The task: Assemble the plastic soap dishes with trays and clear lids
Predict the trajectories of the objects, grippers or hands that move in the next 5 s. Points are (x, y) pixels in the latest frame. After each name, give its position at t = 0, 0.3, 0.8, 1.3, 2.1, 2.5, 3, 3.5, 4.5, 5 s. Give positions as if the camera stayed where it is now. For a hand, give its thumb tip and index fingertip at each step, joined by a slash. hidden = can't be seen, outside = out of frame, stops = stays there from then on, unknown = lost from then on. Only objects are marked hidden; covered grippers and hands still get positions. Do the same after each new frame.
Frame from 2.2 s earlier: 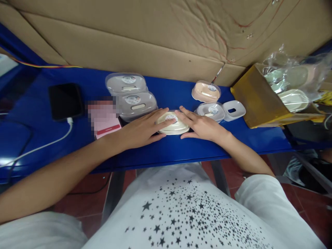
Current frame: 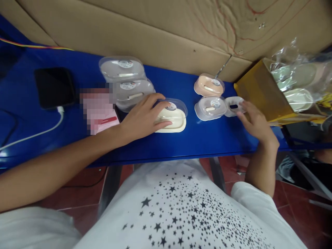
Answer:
cream plastic tray: (170, 120) (169, 120) (163, 112) (168, 109) (168, 125) (167, 122) hidden hidden hidden hidden
grey slotted soap dish: (234, 106) (231, 133) (187, 133) (187, 126) (170, 124) (168, 122) (169, 115) (170, 117) stops
clear lid with sticker: (172, 108) (175, 92) (175, 92) (175, 92) (175, 92) (177, 97) (171, 107) (169, 113) stops
left hand: (170, 121)/(170, 107) (167, 117)/(166, 105) (162, 124)/(166, 122) (165, 117)/(170, 114) (164, 138)/(175, 116) (159, 135)/(168, 105) (166, 131)/(164, 91) (165, 128)/(170, 102) (163, 130)/(170, 105) (164, 129)/(171, 117)
right hand: (238, 114)/(236, 103) (229, 144)/(226, 135) (190, 148)/(180, 139) (194, 140)/(187, 130) (176, 138)/(169, 127) (182, 108)/(179, 93) (185, 120)/(179, 101) (181, 127)/(170, 115) (179, 131)/(164, 121) (180, 131)/(167, 119)

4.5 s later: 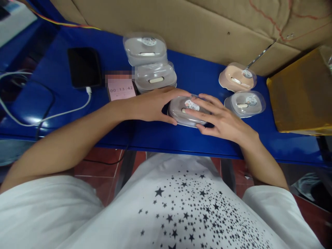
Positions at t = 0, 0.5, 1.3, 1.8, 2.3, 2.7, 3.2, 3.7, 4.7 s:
grey slotted soap dish: (189, 112) (189, 112) (210, 81) stops
clear lid with sticker: (190, 107) (190, 107) (212, 76) stops
grey slotted soap dish: (156, 80) (156, 80) (180, 95) (186, 114) (173, 101) (173, 95) (182, 95) (178, 107) (181, 110)
clear lid with sticker: (155, 71) (155, 71) (180, 89) (188, 108) (174, 94) (177, 88) (188, 83) (181, 95) (194, 66)
grey slotted soap dish: (244, 105) (244, 105) (244, 105) (244, 105) (244, 105) (240, 103) (228, 104) (227, 108) (227, 108)
clear lid with sticker: (247, 102) (247, 102) (247, 102) (247, 102) (247, 102) (244, 101) (230, 102) (228, 104) (227, 99)
left hand: (182, 123)/(192, 96) (184, 122)/(192, 109) (178, 108)/(184, 82) (178, 127)/(192, 104) (165, 112)/(168, 93) (175, 107)/(163, 91) (188, 103)/(185, 82) (178, 118)/(189, 95) (182, 95)/(183, 79)
right hand: (198, 126)/(184, 113) (199, 126)/(187, 111) (195, 118)/(190, 95) (196, 129)/(189, 105) (214, 117)/(212, 92) (246, 115)/(243, 92) (238, 104)/(235, 88) (257, 90)/(244, 93) (226, 110)/(229, 89)

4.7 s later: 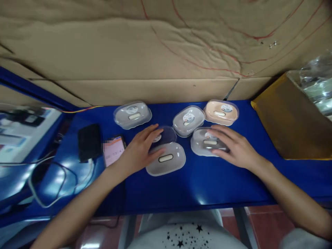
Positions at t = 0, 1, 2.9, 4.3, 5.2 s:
grey slotted soap dish: (165, 159) (165, 159) (165, 159) (176, 157) (160, 129)
clear lid with sticker: (161, 136) (138, 159) stops
grey slotted soap dish: (133, 116) (133, 116) (149, 117) (142, 112) (142, 112)
clear lid with sticker: (132, 111) (134, 117) (117, 114) stops
grey slotted soap dish: (209, 143) (209, 143) (209, 143) (219, 150) (218, 119)
clear lid with sticker: (210, 138) (219, 149) stops
peach slotted soap dish: (221, 113) (221, 113) (225, 105) (243, 109) (243, 109)
left hand: (164, 150)/(163, 133) (141, 121)/(145, 114) (149, 120)/(156, 111) (176, 173)/(182, 166) (155, 144)/(152, 132)
right hand: (210, 153)/(207, 133) (223, 107)/(214, 101) (221, 108)/(215, 100) (218, 167)/(209, 152) (229, 129)/(229, 122)

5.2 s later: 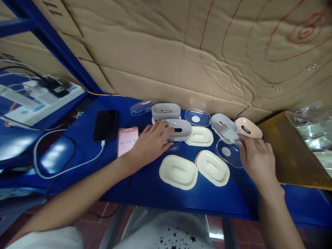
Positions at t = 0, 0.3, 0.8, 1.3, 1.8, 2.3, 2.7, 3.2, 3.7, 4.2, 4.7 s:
grey slotted soap dish: (175, 129) (191, 133) (183, 134) (179, 134) (182, 139) (181, 131) (181, 131) (181, 132) (184, 131) (220, 127) (210, 118)
clear lid with sticker: (170, 146) (170, 146) (170, 146) (170, 146) (170, 146) (170, 146) (170, 146) (179, 143) (182, 155) (176, 145) (176, 145)
cream plastic tray: (178, 172) (178, 172) (178, 172) (178, 172) (178, 172) (180, 174) (187, 165) (195, 161) (202, 176) stops
grey slotted soap dish: (166, 111) (166, 111) (166, 111) (166, 111) (166, 111) (166, 111) (166, 111) (166, 111) (166, 111) (161, 114) (174, 124)
grey slotted soap dish: (229, 133) (222, 137) (215, 140) (212, 137) (228, 136) (231, 140) (238, 139) (241, 142) stops
left hand: (169, 141)/(171, 130) (176, 148)/(180, 131) (163, 131)/(165, 122) (163, 130)/(168, 122) (178, 150)/(182, 139) (177, 181)/(180, 168) (183, 176)/(184, 163) (171, 141)/(173, 138) (179, 159)/(184, 152) (159, 127)/(165, 119) (169, 136)/(176, 134)
right hand: (238, 143)/(238, 138) (222, 147)/(221, 140) (218, 152)/(209, 148) (223, 149)/(221, 136) (231, 146)/(235, 142) (236, 153)/(231, 154) (230, 149)/(230, 151) (207, 171)/(198, 162) (189, 151)/(186, 138) (222, 142)/(219, 138) (219, 150)/(214, 148)

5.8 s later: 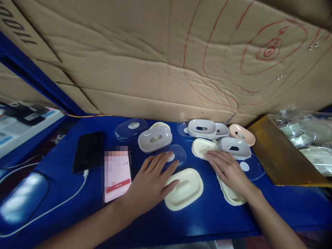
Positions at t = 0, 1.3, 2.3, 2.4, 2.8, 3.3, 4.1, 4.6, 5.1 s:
clear lid with sticker: (172, 156) (172, 156) (172, 156) (172, 156) (171, 154) (185, 177) (182, 177) (181, 173) (181, 172)
cream plastic tray: (183, 189) (182, 180) (185, 180) (185, 180) (184, 181) (185, 181) hidden hidden hidden
grey slotted soap dish: (155, 139) (156, 135) (185, 183) (185, 182) (184, 184) (185, 185) (183, 180) (182, 177) (181, 176)
left hand: (176, 177)/(177, 163) (152, 150)/(155, 139) (180, 200)/(183, 195) (183, 204)/(184, 193) (164, 168)/(167, 150) (177, 186)/(179, 171) (174, 193)/(183, 185) (177, 188)/(181, 177) (177, 189)/(182, 169)
right hand: (210, 164)/(203, 157) (201, 185)/(192, 175) (197, 195)/(188, 186) (196, 195)/(186, 186) (199, 192)/(190, 181) (198, 188)/(192, 166) (196, 192)/(187, 174) (192, 188)/(185, 172) (191, 189)/(186, 170)

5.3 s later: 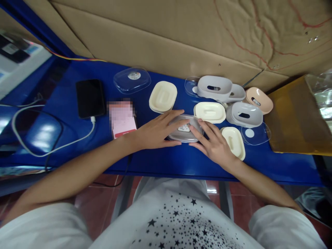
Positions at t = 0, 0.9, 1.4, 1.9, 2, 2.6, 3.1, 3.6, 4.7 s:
cream plastic tray: (210, 112) (210, 112) (210, 112) (211, 110) (204, 115) (191, 136) (190, 146) (191, 138) hidden
clear lid with sticker: (192, 87) (192, 87) (192, 87) (192, 87) (192, 87) (192, 87) (192, 87) (192, 87) (189, 136)
grey slotted soap dish: (215, 88) (215, 88) (215, 88) (215, 88) (215, 88) (215, 87) (194, 133) (192, 138) (189, 140)
clear lid with sticker: (185, 127) (185, 127) (183, 126) (165, 81) stops
grey slotted soap dish: (185, 130) (185, 130) (182, 130) (165, 86) stops
cream plastic tray: (163, 97) (163, 97) (159, 96) (163, 82) (175, 98) (182, 111) stops
left hand: (180, 142)/(190, 122) (181, 142)/(191, 122) (162, 113)/(159, 107) (157, 97)/(158, 96) (165, 107)/(166, 106) (177, 136)/(179, 133) (179, 150)/(189, 136) (181, 153)/(186, 143) (182, 151)/(192, 118)
right hand: (192, 144)/(191, 126) (193, 143)/(194, 122) (194, 143)/(188, 136) (201, 123)/(199, 109) (200, 131)/(197, 118) (220, 104)/(220, 88) (206, 149)/(198, 140) (211, 119)/(203, 106) (194, 155)/(185, 134)

